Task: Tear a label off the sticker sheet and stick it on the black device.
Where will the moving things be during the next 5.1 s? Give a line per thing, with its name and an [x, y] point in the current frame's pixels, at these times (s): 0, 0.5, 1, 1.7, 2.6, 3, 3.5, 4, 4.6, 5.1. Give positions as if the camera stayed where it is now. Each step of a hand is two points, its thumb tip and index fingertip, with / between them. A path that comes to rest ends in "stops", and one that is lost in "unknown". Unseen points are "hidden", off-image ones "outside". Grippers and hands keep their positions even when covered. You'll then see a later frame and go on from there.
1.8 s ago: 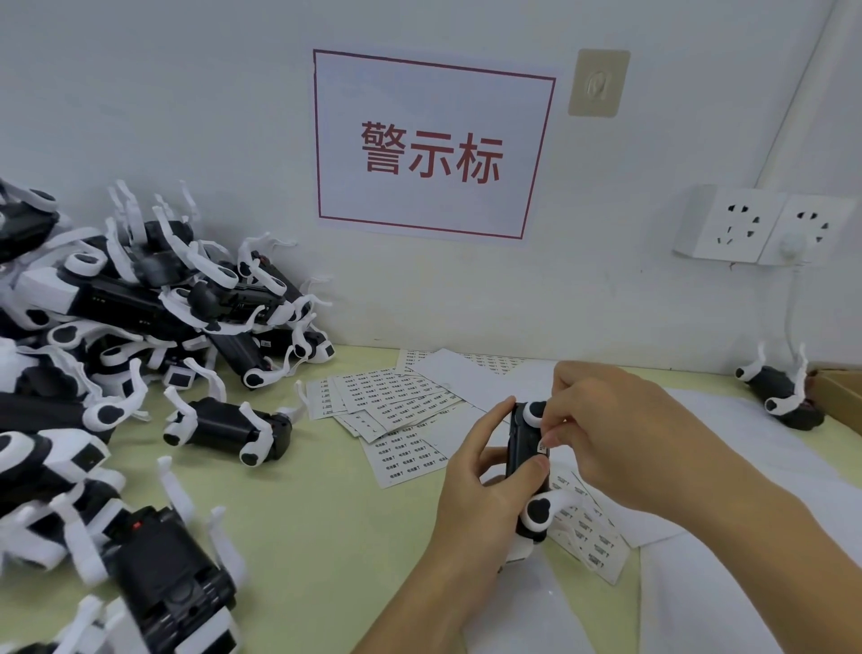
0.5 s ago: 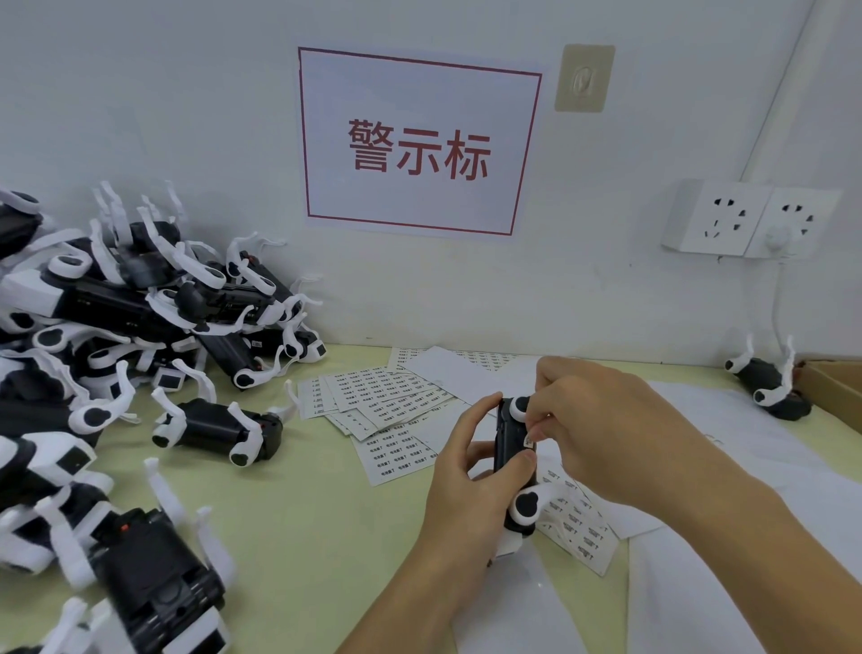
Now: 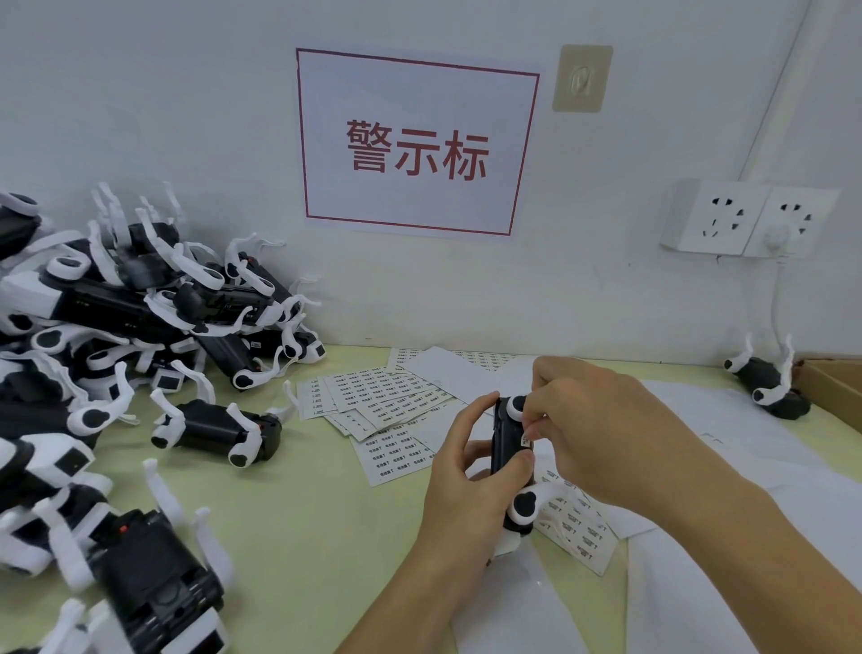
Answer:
black robot dog device with white legs: [510, 467] [509, 466] [509, 467] [510, 465] [508, 464] [508, 466] [502, 466] [494, 461] [501, 466] [507, 470]
left hand: [534, 456]/[508, 393] [538, 442]/[505, 389] [528, 438]/[504, 391] [525, 438]/[503, 388] [525, 435]/[500, 385] [517, 444]/[502, 390] [506, 438]/[494, 391] [499, 434]/[483, 389] [512, 429]/[494, 390] [519, 441]/[507, 394]
right hand: [532, 418]/[517, 430] [526, 417]/[519, 433] [520, 411]/[519, 431] [517, 404]/[526, 414] [532, 411]/[556, 431] [537, 399]/[542, 413] [529, 421]/[487, 419] [551, 416]/[500, 428] [527, 372]/[502, 354] [520, 387]/[499, 407]

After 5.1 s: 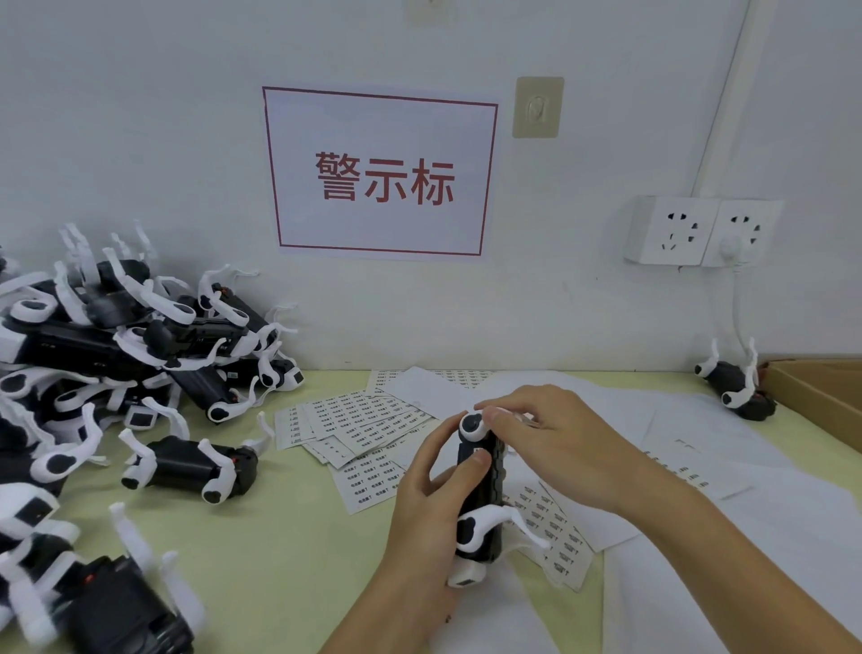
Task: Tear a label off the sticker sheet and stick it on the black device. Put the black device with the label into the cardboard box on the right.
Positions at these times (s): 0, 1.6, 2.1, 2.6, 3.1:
black robot dog device with white legs: [480, 491] [744, 417] outside outside outside
left hand: [490, 461]/[478, 414] [346, 399]/[359, 395] [824, 502]/[842, 458] outside outside/[845, 533]
right hand: [486, 409]/[471, 428] [791, 410]/[738, 431] outside outside outside

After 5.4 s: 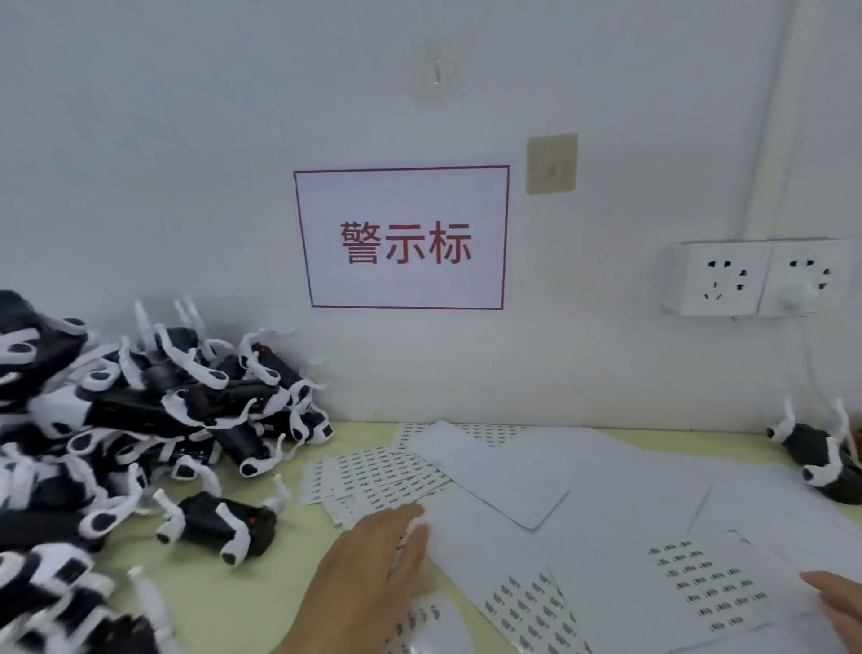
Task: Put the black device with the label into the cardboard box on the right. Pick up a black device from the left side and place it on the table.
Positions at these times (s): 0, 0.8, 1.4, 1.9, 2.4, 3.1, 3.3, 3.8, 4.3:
black robot dog device with white legs: [220, 523] [346, 518] [482, 513] [523, 514] [540, 546] [465, 571] [467, 573] [463, 573] [474, 581]

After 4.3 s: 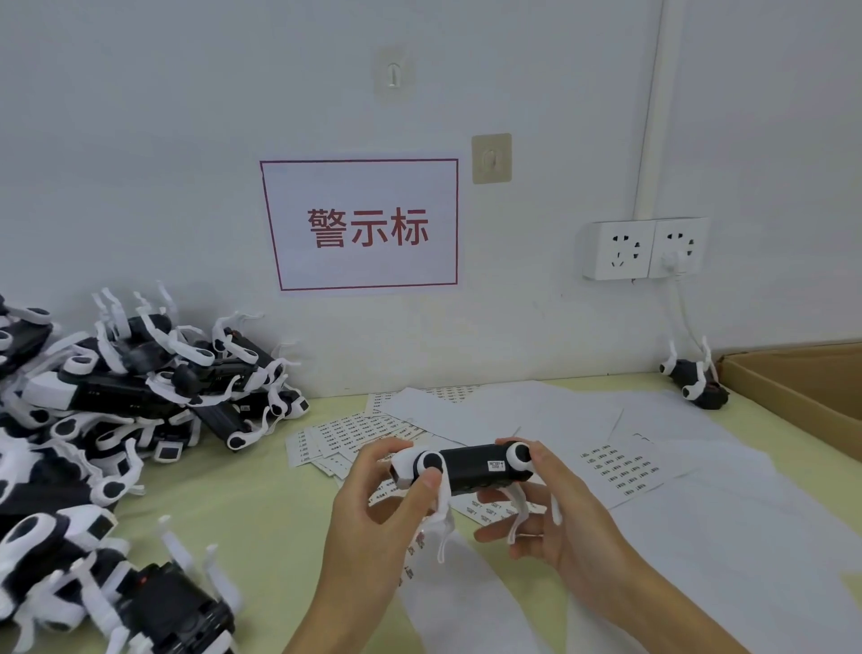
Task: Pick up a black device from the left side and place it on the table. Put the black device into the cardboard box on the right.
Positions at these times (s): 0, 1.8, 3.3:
black robot dog device with white legs: [469, 467] [676, 393] outside
left hand: [438, 478]/[424, 455] [556, 434]/[575, 417] outside/[846, 546]
right hand: [529, 446]/[488, 450] [704, 395]/[646, 414] outside

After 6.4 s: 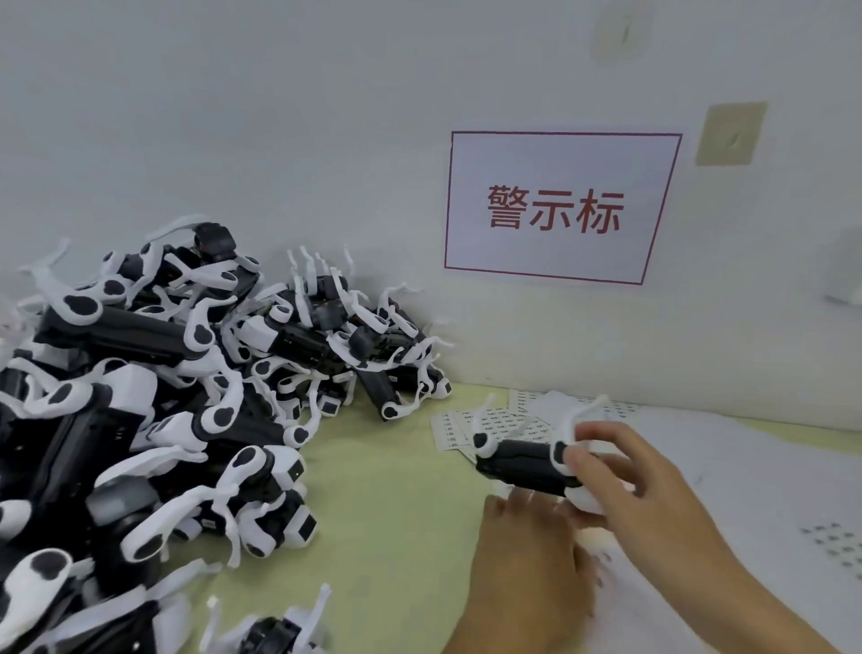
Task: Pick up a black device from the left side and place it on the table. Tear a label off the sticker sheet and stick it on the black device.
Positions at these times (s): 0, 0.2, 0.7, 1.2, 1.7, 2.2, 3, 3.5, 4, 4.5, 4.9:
black robot dog device with white legs: [536, 467] [672, 508] [689, 550] [606, 469] [697, 483] [668, 500] [534, 440] [536, 457] [560, 462] stops
glossy white sticker sheet: [622, 614] [622, 614] [622, 614] [622, 614] [622, 614] [622, 614] [622, 614] [642, 629] [653, 627] [756, 608] outside
right hand: [558, 452]/[558, 434] [723, 477]/[690, 498] [769, 501]/[705, 511] [654, 609]/[680, 485] [734, 524]/[735, 494] [738, 552]/[709, 505] [688, 563]/[687, 538] [643, 606]/[653, 535] [651, 607]/[654, 581] [756, 555]/[781, 500] outside

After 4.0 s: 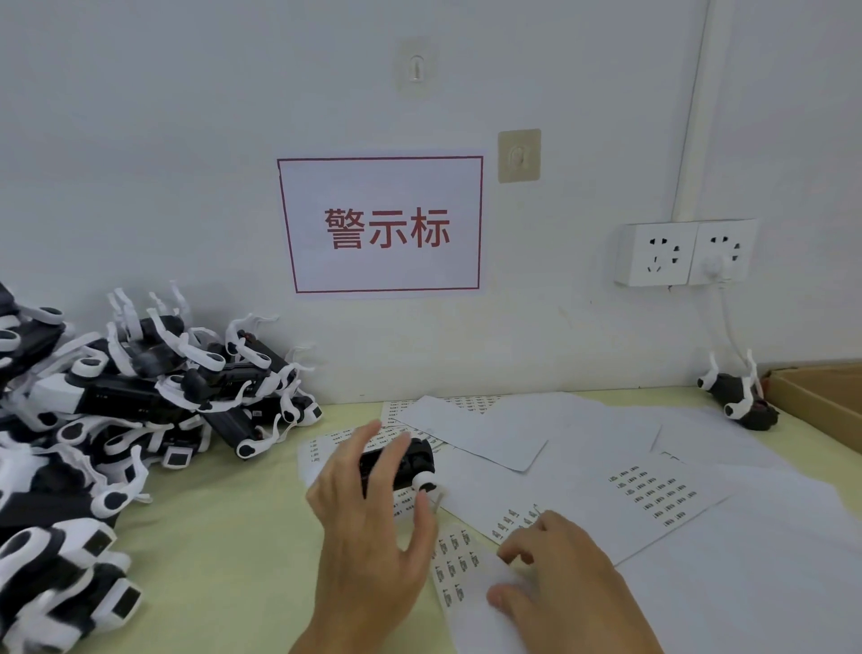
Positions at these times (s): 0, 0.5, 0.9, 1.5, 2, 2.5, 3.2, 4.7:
glossy white sticker sheet: [480, 600] [554, 558] [648, 538] [564, 588] [561, 592] [561, 584] [567, 576] [551, 571]
left hand: [423, 488]/[404, 428] [432, 495]/[444, 470] [494, 521]/[516, 533] [499, 496]/[496, 488] [512, 504]/[514, 501] [502, 495]/[501, 490] [523, 504]/[529, 506] [521, 512]/[528, 494]
right hand: [473, 583]/[479, 558] [554, 512]/[566, 460] [652, 471]/[686, 435] [539, 536]/[548, 479] [531, 530]/[524, 518] [536, 523]/[527, 521] [541, 514]/[532, 520] [539, 511]/[518, 513]

